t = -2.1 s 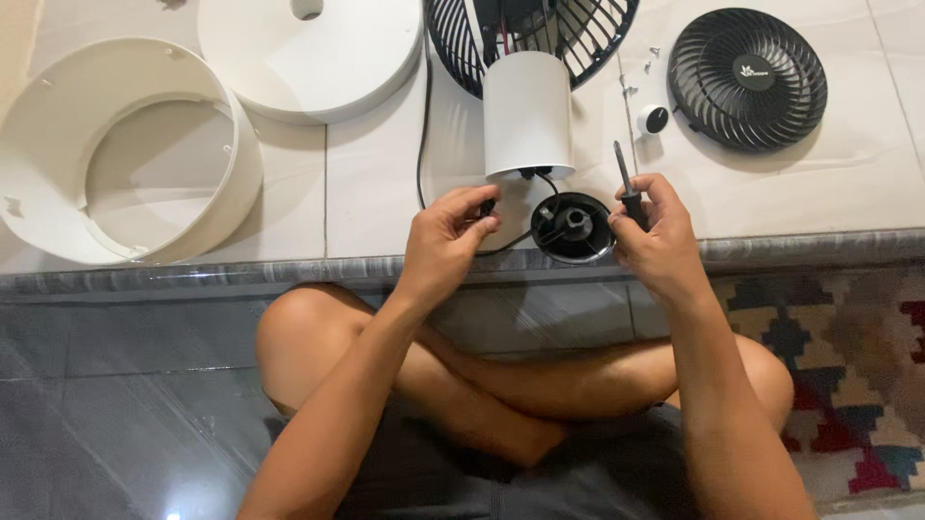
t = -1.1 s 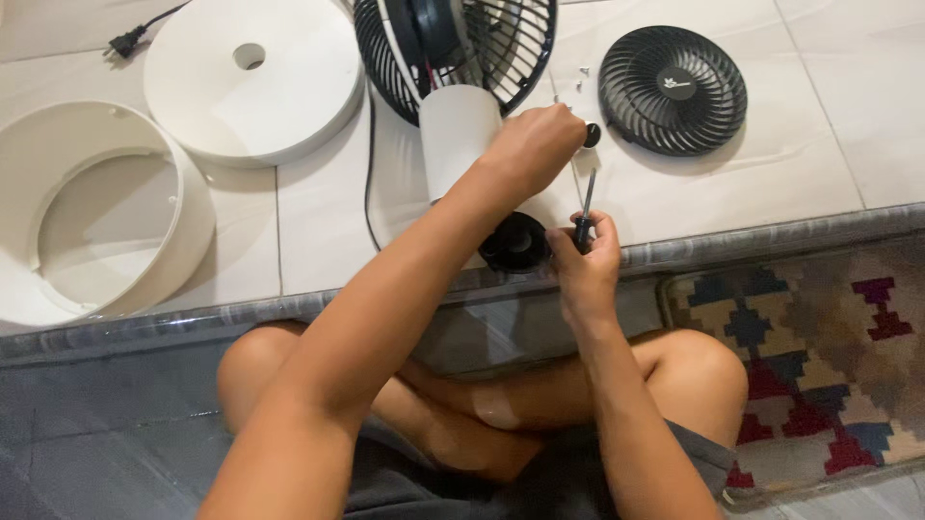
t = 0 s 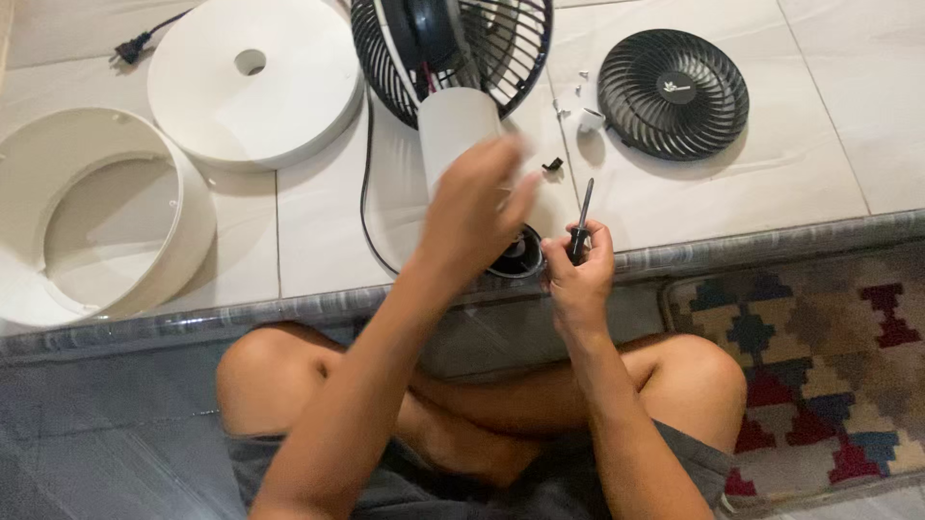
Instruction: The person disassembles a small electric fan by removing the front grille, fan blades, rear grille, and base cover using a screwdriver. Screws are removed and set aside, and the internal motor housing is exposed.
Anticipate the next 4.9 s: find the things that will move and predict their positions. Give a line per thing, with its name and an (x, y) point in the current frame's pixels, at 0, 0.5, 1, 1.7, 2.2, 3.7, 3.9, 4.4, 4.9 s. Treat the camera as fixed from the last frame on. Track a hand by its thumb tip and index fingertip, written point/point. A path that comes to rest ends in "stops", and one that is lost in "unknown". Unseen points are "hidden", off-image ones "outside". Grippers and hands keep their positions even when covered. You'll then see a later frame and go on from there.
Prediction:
black-handled screwdriver: (581, 230) (543, 244) (496, 231) (480, 220) (465, 218) (455, 222) (468, 217) stops
round black base cover: (517, 253) (479, 258) (483, 255) (487, 253) stops
left hand: (530, 185)/(518, 170) (507, 302)/(450, 224) (509, 300)/(452, 222) stops
right hand: (545, 238)/(568, 226) (528, 260)/(534, 240) (499, 245)/(494, 223) (481, 224)/(526, 223) (492, 218)/(489, 206) (486, 206)/(487, 200) (484, 217)/(504, 197) (497, 202)/(514, 194) (487, 214)/(480, 206)

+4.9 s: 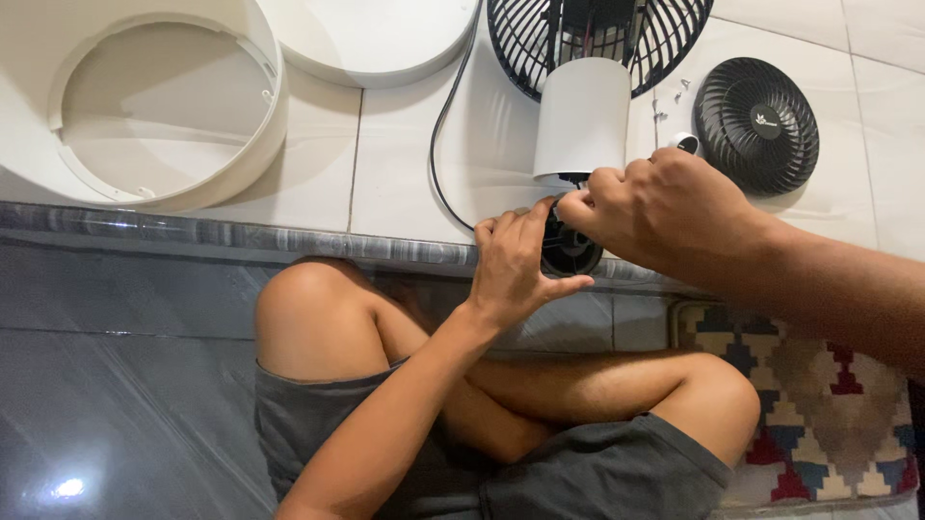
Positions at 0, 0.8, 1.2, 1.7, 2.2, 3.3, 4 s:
black-handled screwdriver: (583, 202) (582, 203) (571, 205) (701, 172) (657, 141) (583, 212) (582, 197)
round black base cover: (571, 243) (570, 245) (569, 246) (574, 238) (591, 236) (570, 242) (570, 241)
small silver screw: hidden hidden (553, 208) (662, 164) hidden (630, 155) (630, 155)
right hand: (609, 206)/(610, 196) (565, 217)/(578, 210) (560, 215)/(566, 212) (671, 167)/(666, 166) (647, 151)/(647, 148) (568, 227)/(566, 202) (573, 224)/(569, 206)

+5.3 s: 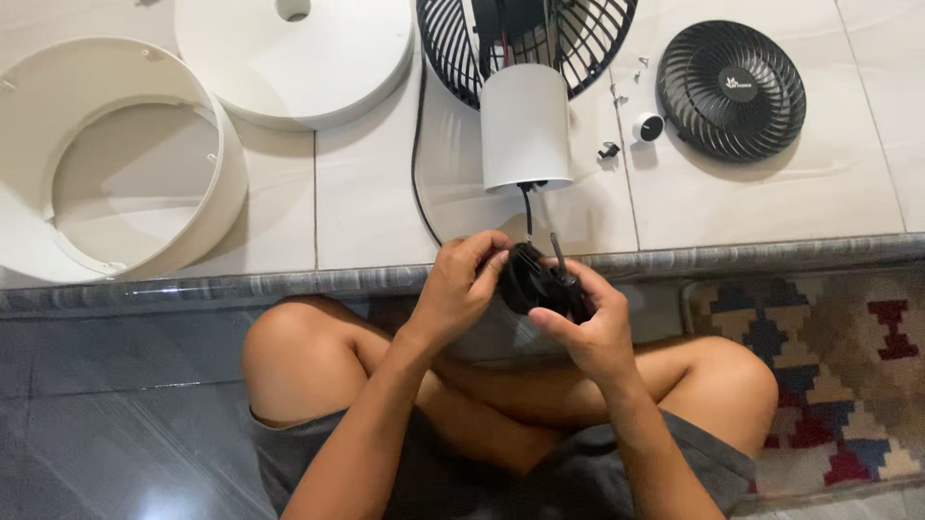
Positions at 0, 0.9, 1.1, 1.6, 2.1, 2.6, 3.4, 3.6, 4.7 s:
black-handled screwdriver: (565, 276) (562, 263) (592, 242) (596, 222) (713, 234) hidden hidden hidden (665, 47)
round black base cover: (536, 285) (534, 276) (557, 251) (564, 209) (497, 208) stops
fan body with white housing and black grille: (523, 77) (533, 67) (541, 48) (556, 8) outside (555, 20) (543, 56) (541, 57) outside
left hand: (507, 251)/(509, 248) (504, 176)/(482, 107) (519, 144)/(499, 80) (514, 73)/(493, 23) (515, 76)/(487, 24) (510, 78)/(479, 27) (505, 93)/(478, 43) (505, 88)/(482, 35) (517, 81)/(499, 8)
right hand: (536, 313)/(547, 265) (526, 305)/(538, 258) (545, 281)/(561, 225) (528, 253)/(578, 180) (675, 227)/(664, 234) (771, 361)/(755, 360) (770, 389)/(772, 385) (759, 360)/(768, 357) (616, 48)/(625, 8)

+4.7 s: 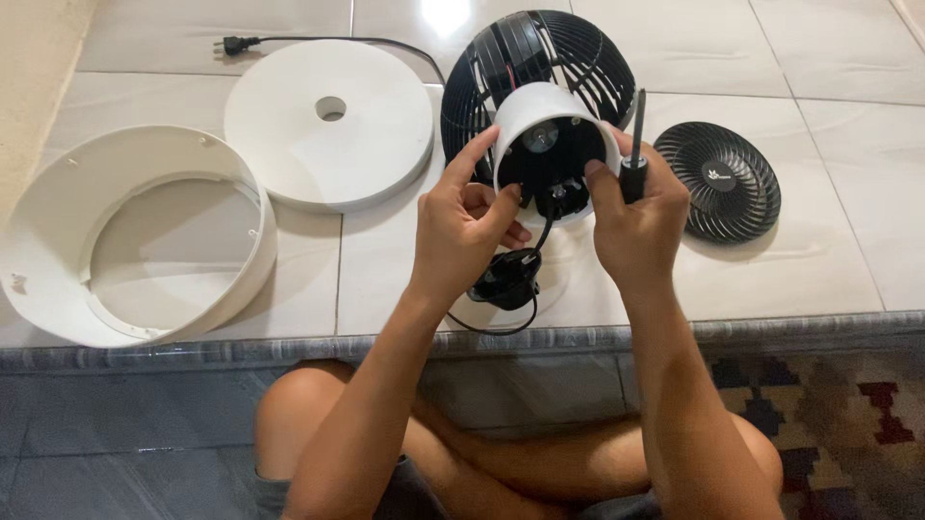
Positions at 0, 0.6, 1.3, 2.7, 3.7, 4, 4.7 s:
black-handled screwdriver: (634, 162) (603, 202) (625, 207) (616, 246) (597, 212) (593, 198) (594, 187)
fan body with white housing and black grille: (545, 116) (529, 128) (516, 133) (513, 139) (510, 132) (512, 135) (507, 140)
left hand: (515, 187)/(498, 129) (475, 153)/(515, 188) (461, 141)/(534, 163) (448, 139)/(536, 153) (459, 150)/(548, 154) (464, 157)/(549, 156) (469, 161)/(559, 158)
right hand: (595, 162)/(600, 132) (572, 194)/(585, 159) (594, 210)/(587, 182) (616, 262)/(595, 221) (590, 219)/(587, 179) (584, 204)/(579, 169) (590, 201)/(575, 170)

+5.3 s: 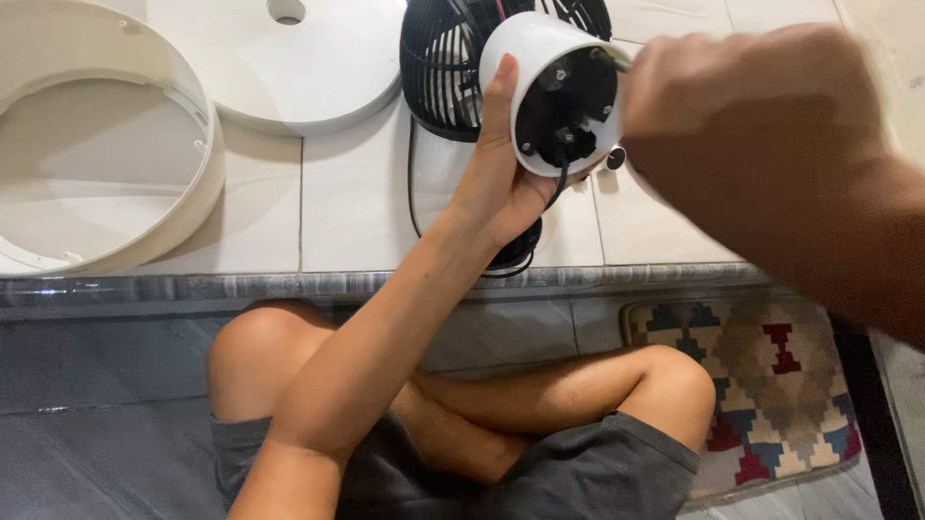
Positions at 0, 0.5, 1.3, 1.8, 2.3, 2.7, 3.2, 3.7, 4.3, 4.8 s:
black-handled screwdriver: (624, 65) (620, 69) (641, 80) (642, 73) (627, 70) (659, 89) (613, 124) (579, 104) (642, 180) (604, 167)
fan body with white housing and black grille: (529, 64) (526, 64) (531, 59) (533, 58) (529, 59) (529, 59) (532, 59) (532, 56) (542, 51) (542, 42)
left hand: (501, 63)/(583, 84) (493, 63)/(576, 78) (497, 62)/(580, 74) (495, 60)/(573, 72) (495, 60)/(574, 70) (493, 59)/(575, 68) (494, 60)/(577, 68) (481, 54)/(569, 68) (488, 56)/(568, 74) (490, 54)/(568, 77)
right hand: (667, 100)/(713, 117) (666, 105)/(703, 120) (632, 116)/(717, 112) (659, 95)/(721, 102) (674, 104)/(704, 118) (663, 103)/(686, 97) (602, 83)/(612, 66) (583, 51)/(597, 48) (616, 169)/(614, 176) (597, 173)/(599, 170)

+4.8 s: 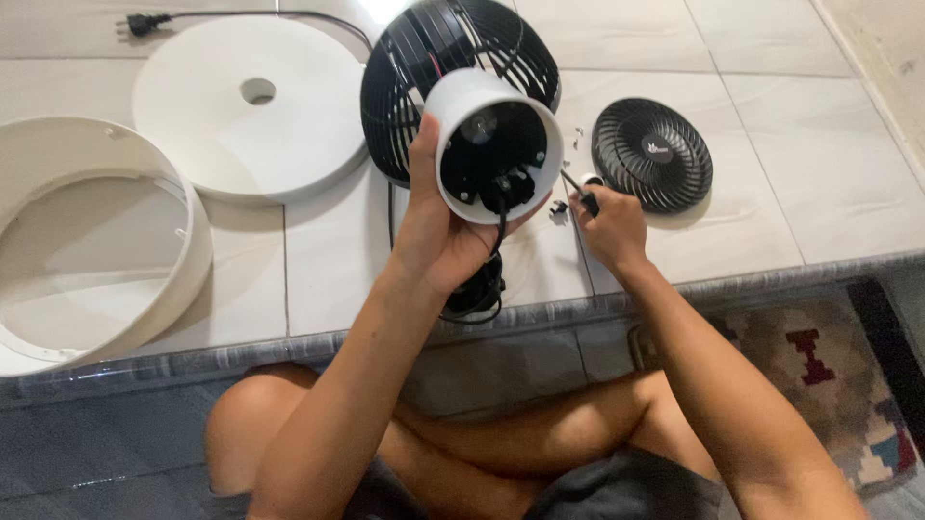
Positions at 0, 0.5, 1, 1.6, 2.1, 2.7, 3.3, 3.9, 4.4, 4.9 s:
black-handled screwdriver: (582, 195) (642, 182) (597, 207) (592, 209) (594, 195) (575, 195) (557, 178) (570, 187) (566, 180) (631, 216)
fan body with white housing and black grille: (476, 105) (480, 113) (477, 116) (472, 120) (469, 115) (467, 118) (471, 119) (466, 119) stops
left hand: (423, 127)/(512, 131) (427, 132)/(511, 128) (432, 139)/(517, 134) (429, 142)/(518, 136) (437, 145)/(516, 141) (422, 142)/(505, 134) (421, 138)/(506, 128) (420, 140)/(507, 132) (421, 139)/(510, 133) (413, 144)/(497, 135)
right hand: (576, 202)/(579, 198) (644, 191)/(642, 162) (597, 220)/(597, 190) (594, 226)/(595, 198) (595, 209)/(607, 207) (575, 210)/(623, 240) (571, 204)/(600, 225) (569, 211)/(615, 213) (606, 210)/(618, 213) (617, 225)/(634, 224)

